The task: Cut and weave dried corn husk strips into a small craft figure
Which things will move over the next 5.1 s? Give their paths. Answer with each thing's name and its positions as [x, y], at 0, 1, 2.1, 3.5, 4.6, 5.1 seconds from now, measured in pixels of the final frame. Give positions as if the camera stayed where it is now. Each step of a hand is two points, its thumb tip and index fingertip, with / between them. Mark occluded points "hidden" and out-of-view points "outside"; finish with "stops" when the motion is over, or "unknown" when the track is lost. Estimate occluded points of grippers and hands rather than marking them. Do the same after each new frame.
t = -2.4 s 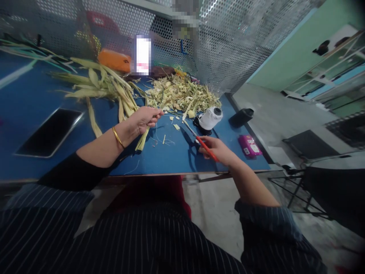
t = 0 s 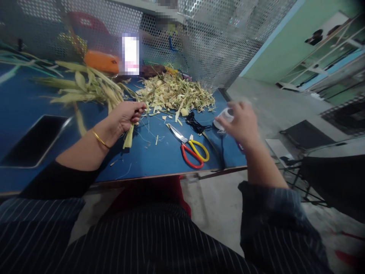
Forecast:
red and yellow scissors: [189, 145] [184, 136] [179, 138] stops
small bundle of corn husk strips: [131, 132] [131, 133] [131, 130] [120, 128] [112, 82] [112, 84]
length of white thread: hidden hidden [152, 111] [161, 100] hidden hidden
left hand: [145, 106]/[144, 108] [147, 107]/[146, 108] [150, 106]/[151, 111] [143, 98]/[144, 105] [118, 75]/[117, 81] [118, 75]/[116, 80]
right hand: [215, 123]/[222, 108] [186, 127]/[179, 138] [154, 111]/[156, 115] [176, 95]/[175, 96] [133, 138]/[126, 124] [148, 140]/[147, 121]

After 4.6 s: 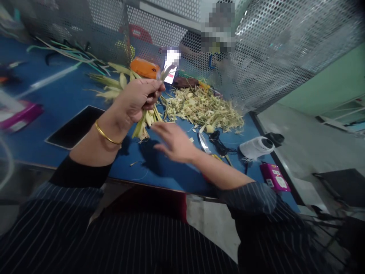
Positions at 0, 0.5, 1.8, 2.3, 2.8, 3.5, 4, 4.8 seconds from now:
small bundle of corn husk strips: [157, 90] [156, 92] [150, 117] [150, 118] [150, 121] [152, 126] [152, 132] [152, 141]
left hand: [163, 84]/[161, 90] [163, 84]/[161, 89] [172, 91]/[168, 98] [170, 92]/[168, 99] [173, 95]/[169, 101] [176, 102]/[175, 108] [178, 110]/[179, 115] [185, 121]/[184, 128]
right hand: [158, 145]/[153, 128] [171, 149]/[173, 130] [182, 130]/[184, 117] [174, 144]/[175, 126] [184, 120]/[177, 115] [165, 145]/[158, 133] [202, 114]/[198, 113] [200, 120]/[198, 127]

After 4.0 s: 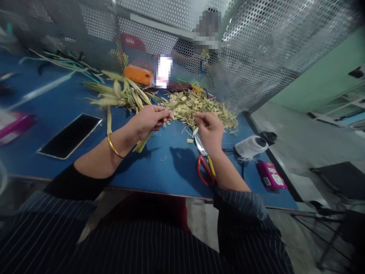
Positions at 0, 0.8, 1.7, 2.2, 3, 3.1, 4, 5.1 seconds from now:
small bundle of corn husk strips: [147, 137] [147, 146] [149, 136] [151, 130] [145, 131] [141, 131] [146, 126] hidden
length of white thread: [184, 118] [185, 125] [183, 128] [189, 137] [179, 134] [180, 135] hidden [179, 130]
left hand: [171, 114]/[172, 119] [179, 125]/[178, 132] [177, 119]/[178, 126] [183, 141]/[181, 147] [176, 127]/[175, 133] [176, 129]/[174, 133] [173, 137]/[173, 141] [176, 122]/[177, 129]
right hand: [195, 117]/[192, 116] [194, 124]/[192, 130] [185, 129]/[186, 137] [188, 131]/[190, 138] [177, 150]/[180, 157] [181, 150]/[184, 158] [181, 144]/[184, 152] [190, 131]/[189, 137]

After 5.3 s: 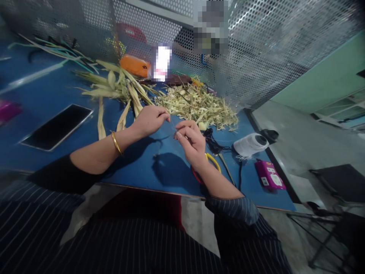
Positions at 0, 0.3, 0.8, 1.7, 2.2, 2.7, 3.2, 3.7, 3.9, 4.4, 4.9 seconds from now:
small bundle of corn husk strips: hidden [132, 123] [131, 123] [131, 123] [140, 129] [148, 136] [156, 142] [162, 145] [160, 145] [157, 151] [157, 152]
length of white thread: [174, 124] [175, 125] [175, 126] [178, 125] [180, 124] [177, 124] [175, 131] [173, 137] [173, 139] [177, 138] [177, 132]
left hand: [167, 115]/[169, 122] [169, 126]/[170, 132] [172, 117]/[173, 124] [169, 124]/[169, 129] [176, 122]/[176, 129] [173, 123]/[174, 130] [179, 127]/[178, 128] [178, 127]/[181, 128] [176, 126]/[179, 127] [176, 136]/[178, 134] [172, 131]/[171, 134]
right hand: [179, 133]/[177, 141] [188, 127]/[183, 135] [181, 127]/[181, 136] [181, 130]/[178, 139] [185, 124]/[186, 132] [183, 126]/[182, 133] [177, 130]/[178, 132] [170, 134]/[170, 137] [173, 133]/[175, 138] [179, 133]/[181, 137] [179, 134]/[180, 134]

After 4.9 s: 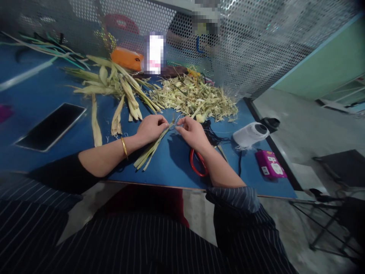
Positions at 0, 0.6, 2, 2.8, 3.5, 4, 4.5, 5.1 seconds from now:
small bundle of corn husk strips: [155, 147] [155, 149] [155, 153] [154, 160] stops
left hand: [169, 125]/[168, 128] [167, 126]/[167, 129] [174, 129]/[172, 129] [171, 139]/[174, 139] [174, 141]/[175, 142] [175, 138]/[174, 140] [173, 128]/[170, 129] [175, 129]/[169, 130]
right hand: [175, 128]/[177, 128] [174, 133]/[172, 138] [181, 120]/[182, 125] [175, 121]/[174, 124] [177, 120]/[174, 116] [176, 118]/[177, 107] [171, 127]/[174, 132] [171, 129]/[175, 134]

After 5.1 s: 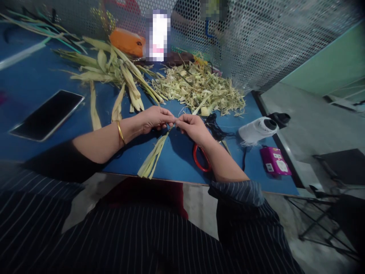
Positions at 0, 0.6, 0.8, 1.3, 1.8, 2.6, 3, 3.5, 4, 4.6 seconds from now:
small bundle of corn husk strips: [157, 151] [155, 151] [155, 152] [157, 150] [158, 144] [160, 141] [171, 146] [171, 143] [170, 134] [171, 136]
length of white thread: [179, 115] [176, 121] [175, 122] [173, 127] [173, 123] hidden hidden [179, 115] stops
left hand: [179, 121]/[173, 123] [174, 122]/[172, 120] [173, 123]/[173, 121] [174, 123]/[175, 121] [175, 121]/[175, 120] [176, 118]/[177, 120] [177, 118]/[178, 120] [175, 115]/[174, 116] [171, 107]/[167, 109] [174, 110]/[171, 111]
right hand: [175, 121]/[179, 127] [176, 124]/[177, 125] [178, 118]/[177, 114] [168, 126]/[172, 121] [172, 121]/[176, 116] [173, 121]/[177, 115] [173, 120]/[175, 114] [179, 121]/[182, 114] [183, 124]/[181, 123] [181, 112]/[181, 114]

